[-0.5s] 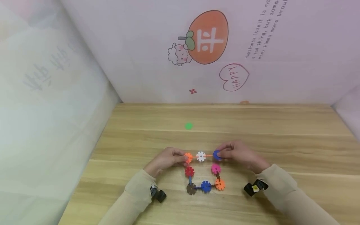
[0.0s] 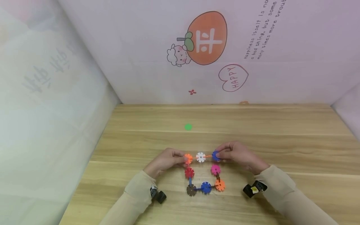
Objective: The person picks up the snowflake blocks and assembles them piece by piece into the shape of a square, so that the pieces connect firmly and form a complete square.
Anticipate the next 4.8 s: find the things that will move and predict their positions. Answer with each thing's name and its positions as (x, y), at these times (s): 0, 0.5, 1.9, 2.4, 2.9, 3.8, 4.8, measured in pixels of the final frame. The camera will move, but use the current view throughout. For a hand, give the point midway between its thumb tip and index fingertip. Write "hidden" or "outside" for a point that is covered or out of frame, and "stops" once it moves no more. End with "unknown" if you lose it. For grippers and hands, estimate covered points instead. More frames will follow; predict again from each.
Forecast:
blue snowflake block: (216, 156) (215, 157) (213, 157) (213, 157) (213, 157) (213, 157) (209, 157)
green snowflake block: (188, 127) (188, 127) (188, 127) (187, 126) (192, 128) (226, 145) (226, 160)
right hand: (219, 154) (218, 155) (212, 136) (193, 126) (196, 130) (228, 148) (227, 161)

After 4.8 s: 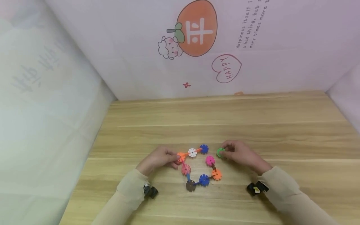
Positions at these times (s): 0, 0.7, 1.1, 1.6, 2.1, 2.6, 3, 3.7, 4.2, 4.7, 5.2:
blue snowflake block: (204, 149) (196, 152) (196, 153) (196, 154) (195, 154) (192, 153) stops
green snowflake block: (220, 152) (214, 153) (209, 152) (203, 154) (201, 155) (198, 156) (198, 156) (196, 156) (198, 158) stops
multicolored snowflake block frame: (199, 167) (198, 172) (199, 174) (198, 175) (198, 175) (198, 175) (198, 176) stops
left hand: (183, 159) (178, 173) (182, 160) (197, 150) (199, 152) (195, 152) stops
right hand: (222, 153) (216, 154) (212, 154) (206, 157) (205, 158) (202, 158) (202, 159) (200, 158) (208, 161) (209, 165) (207, 164)

